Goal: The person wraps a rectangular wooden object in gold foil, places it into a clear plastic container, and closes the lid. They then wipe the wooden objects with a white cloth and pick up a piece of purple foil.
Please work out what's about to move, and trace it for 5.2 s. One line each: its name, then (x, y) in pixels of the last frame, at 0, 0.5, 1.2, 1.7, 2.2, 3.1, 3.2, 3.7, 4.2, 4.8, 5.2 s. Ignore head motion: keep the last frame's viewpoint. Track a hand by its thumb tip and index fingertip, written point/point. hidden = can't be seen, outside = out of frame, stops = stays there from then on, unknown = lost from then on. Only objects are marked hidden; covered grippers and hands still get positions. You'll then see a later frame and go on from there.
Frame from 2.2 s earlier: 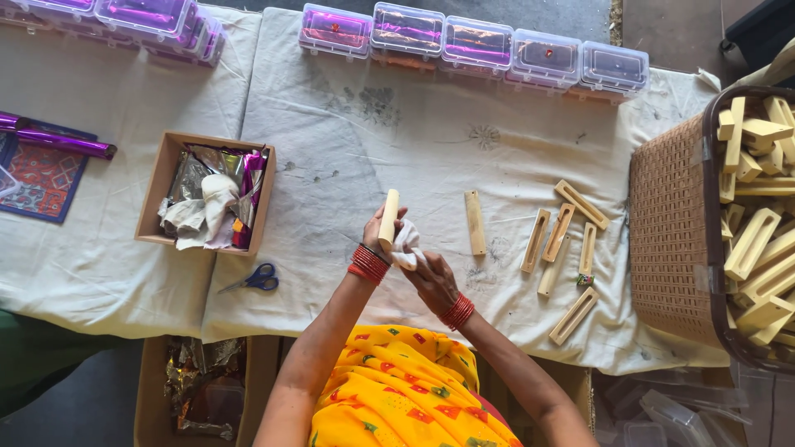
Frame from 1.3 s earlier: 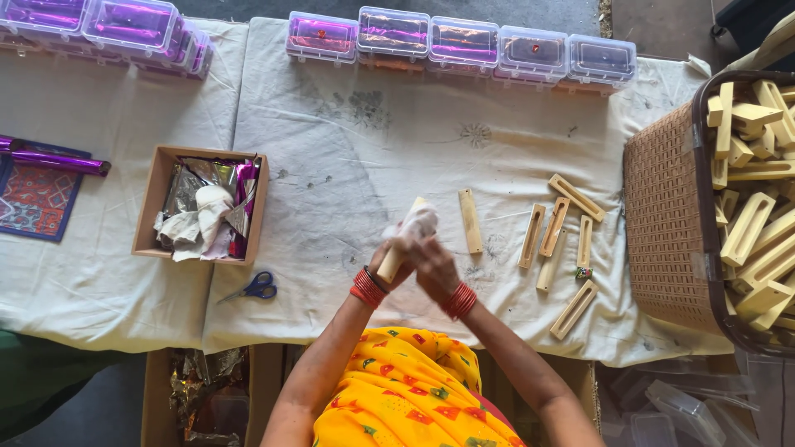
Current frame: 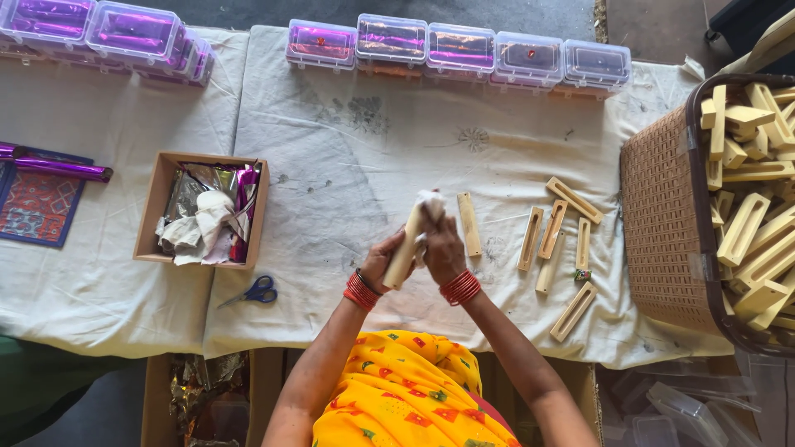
slotted wooden block: (406, 250) (401, 234) (406, 254) (405, 253) (393, 237) (405, 259) (399, 255) (407, 258) (414, 233) (421, 251) (402, 231)
white wiping cloth: (430, 207) (402, 248) (425, 217) (412, 233) (399, 263) (432, 216) (413, 231) (436, 215) (399, 254) (444, 213) (398, 265)
left hand: (399, 229)/(418, 224) (390, 225)/(405, 213) (398, 232)/(414, 223) (380, 217)/(422, 227) (390, 226)/(398, 205) (389, 226)/(413, 224) (375, 220)/(406, 219) (402, 233)/(411, 223) (393, 239)/(409, 236) (411, 244)/(424, 235) (382, 228)/(401, 221)
right hand: (418, 235)/(421, 209) (407, 268)/(399, 253) (418, 238)/(415, 224) (412, 252)/(405, 238) (402, 289)/(391, 266) (431, 234)/(418, 218) (416, 258)/(405, 243) (437, 231)/(430, 212) (401, 276)/(384, 267) (432, 230)/(433, 213) (405, 279)/(395, 269)

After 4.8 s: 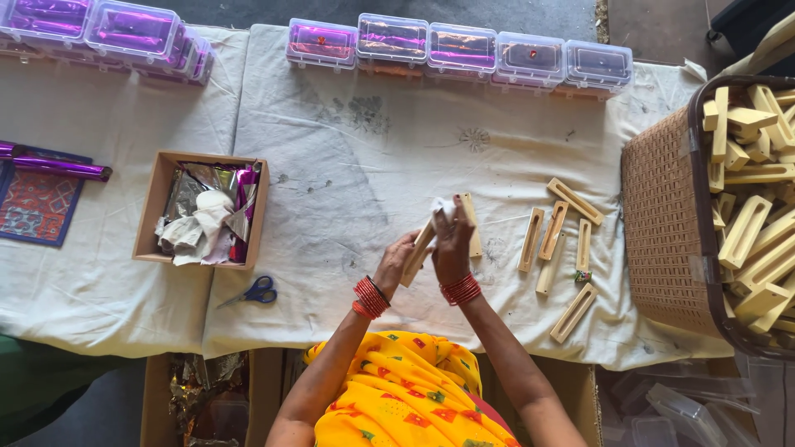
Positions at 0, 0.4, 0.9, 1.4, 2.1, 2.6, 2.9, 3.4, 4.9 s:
slotted wooden block: (421, 248) (401, 228) (406, 232) (404, 252) (372, 247) stops
slotted wooden block: (472, 225) (472, 225) (472, 225) (472, 225) (464, 223) (392, 247) (415, 232) (405, 224) (416, 248)
white wiping cloth: (443, 210) (398, 262) (401, 255) (463, 219) (461, 232) (409, 250) (397, 256) (392, 251) (421, 210)
left hand: (410, 241)/(424, 231) (382, 226)/(401, 218) (385, 226)/(406, 229) (401, 247)/(406, 237) (397, 252)/(391, 234) (376, 226)/(398, 212) (396, 234)/(413, 219) (387, 232)/(411, 218) (403, 239)/(413, 226)
right hand: (431, 227)/(432, 210) (405, 276)/(394, 266) (415, 255)/(403, 251) (473, 221)/(468, 204) (456, 242)/(469, 219) (410, 268)/(408, 250) (411, 267)/(397, 258) (404, 267)/(390, 255) (430, 231)/(416, 220)

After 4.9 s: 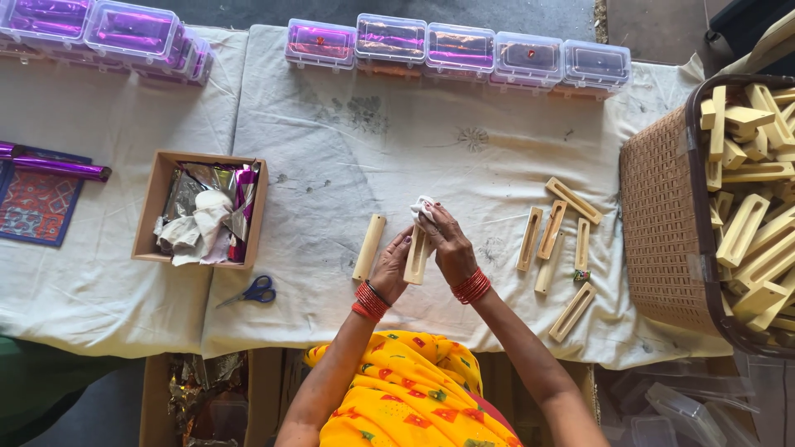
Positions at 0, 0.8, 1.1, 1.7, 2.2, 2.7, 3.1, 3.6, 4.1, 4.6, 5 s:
slotted wooden block: (419, 246) (401, 239) (407, 253) (410, 253) (405, 241) (407, 231) (407, 232) (414, 241) (415, 247) (411, 241) (394, 223)
white wiping cloth: (424, 210) (404, 253) (417, 219) (423, 215) (396, 263) (395, 254) (409, 225) (434, 204) (436, 203) (426, 210) (388, 259)
left hand: (406, 239)/(415, 226) (390, 233)/(401, 218) (398, 243)/(408, 226) (400, 243)/(413, 230) (400, 239)/(405, 221) (386, 227)/(413, 222) (391, 225)/(419, 221) (397, 234)/(418, 227) (409, 242)/(421, 227) (401, 231)/(417, 214) (383, 216)/(397, 199)
right hand: (432, 232)/(419, 220) (411, 263)/(398, 252) (420, 246)/(411, 232) (432, 233)/(423, 220) (408, 280)/(392, 272) (406, 268)/(395, 256) (417, 251)/(413, 228) (429, 228)/(430, 206) (432, 231)/(432, 202) (426, 235)/(421, 212) (403, 280)/(384, 265)

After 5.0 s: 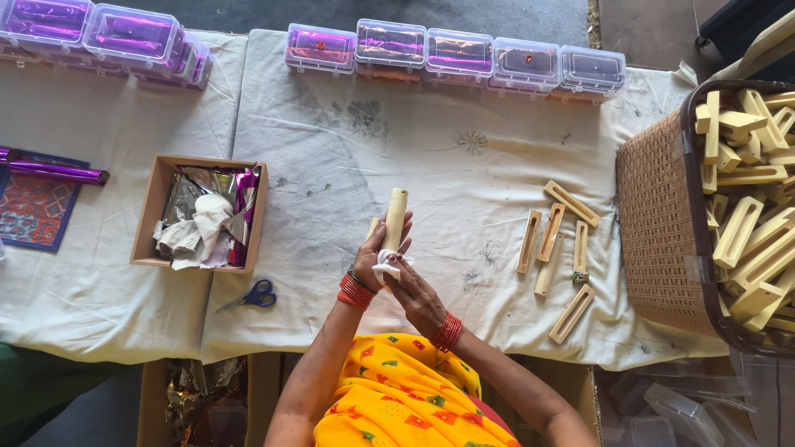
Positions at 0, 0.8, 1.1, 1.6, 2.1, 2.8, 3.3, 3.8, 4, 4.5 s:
slotted wooden block: (393, 230) (404, 242) (405, 245) (412, 259) (408, 257) (409, 259) (400, 246) (403, 258) (393, 250) (391, 247)
white wiping cloth: (386, 266) (402, 247) (414, 223) (425, 216) (418, 218) (424, 212) (409, 235) (432, 226) (429, 241) (398, 267)
left hand: (381, 223)/(395, 206) (390, 237)/(405, 225) (396, 235)/(406, 223) (403, 240)/(414, 233) (396, 236)/(409, 230) (395, 236)/(416, 237) (389, 225)/(400, 210) (396, 238)/(412, 226) (389, 232)/(403, 227) (387, 229)/(401, 225)
right hand: (402, 286)/(383, 271) (410, 267)/(400, 251) (420, 251)/(411, 228) (432, 242)/(414, 224) (430, 243)/(409, 228) (425, 233)/(420, 213) (409, 263)/(401, 245) (440, 235)/(440, 206) (432, 249)/(443, 219) (405, 292)/(394, 276)

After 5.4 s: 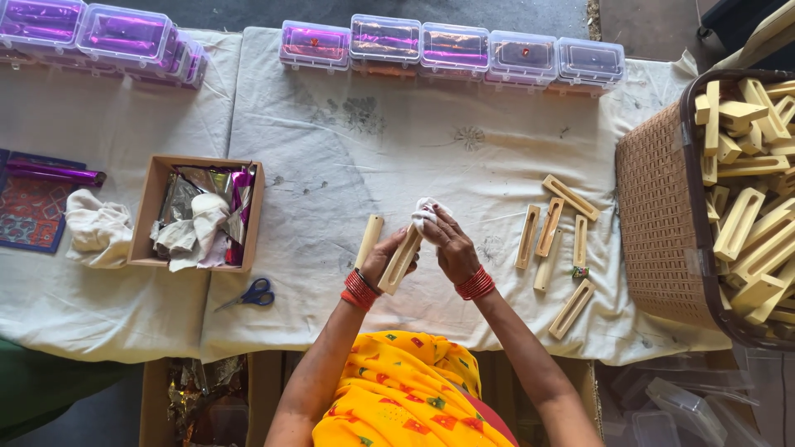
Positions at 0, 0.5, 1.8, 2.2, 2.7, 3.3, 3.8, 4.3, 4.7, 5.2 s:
slotted wooden block: (402, 256) (405, 251) (410, 245) (412, 254) (407, 248) (405, 233) (409, 239) (410, 247) (404, 253) (402, 233)
white wiping cloth: (425, 214) (424, 216) (422, 223) (434, 215) (425, 215) (412, 248) (421, 228) (429, 212) (418, 225) (394, 257)
left hand: (400, 231)/(415, 228) (402, 227)/(416, 222) (406, 222)/(422, 215) (411, 228)/(426, 224) (402, 222)/(417, 216) (402, 217)/(412, 211) (410, 221)/(420, 216) (414, 229)/(423, 224) (411, 234)/(419, 224) (401, 226)/(407, 216)
right hand: (439, 230)/(421, 218) (439, 233)/(415, 222) (432, 243)/(414, 232) (448, 233)/(430, 216) (441, 233)/(422, 219) (412, 273)/(398, 260) (427, 253)/(423, 230) (433, 234)/(423, 217) (422, 242)/(406, 234) (411, 274)/(389, 267)

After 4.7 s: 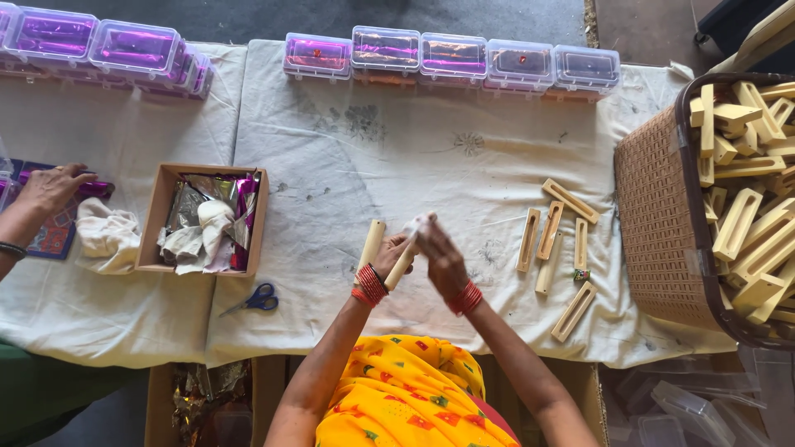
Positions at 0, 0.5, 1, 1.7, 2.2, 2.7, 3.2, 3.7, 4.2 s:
slotted wooden block: (405, 257) (403, 238) (399, 235) (393, 240) (406, 252) (411, 249) (407, 244) (403, 239) (398, 262)
white wiping cloth: (419, 228) (394, 261) (395, 264) (429, 231) (421, 219) (429, 214) (425, 215) (413, 235) (486, 226)
left hand: (412, 238)/(420, 229) (402, 231)/(408, 221) (399, 226)/(405, 217) (393, 226)/(401, 218) (400, 234)/(417, 229) (403, 233)/(420, 226) (400, 230)/(426, 223) (394, 227)/(412, 220) (407, 258)/(408, 250)
right hand: (422, 245)/(407, 238) (412, 278)/(390, 270) (403, 276)/(387, 263) (437, 244)/(434, 214) (431, 237)/(413, 223) (436, 233)/(423, 214) (431, 237)/(415, 219) (420, 253)/(408, 236) (484, 250)/(480, 224)

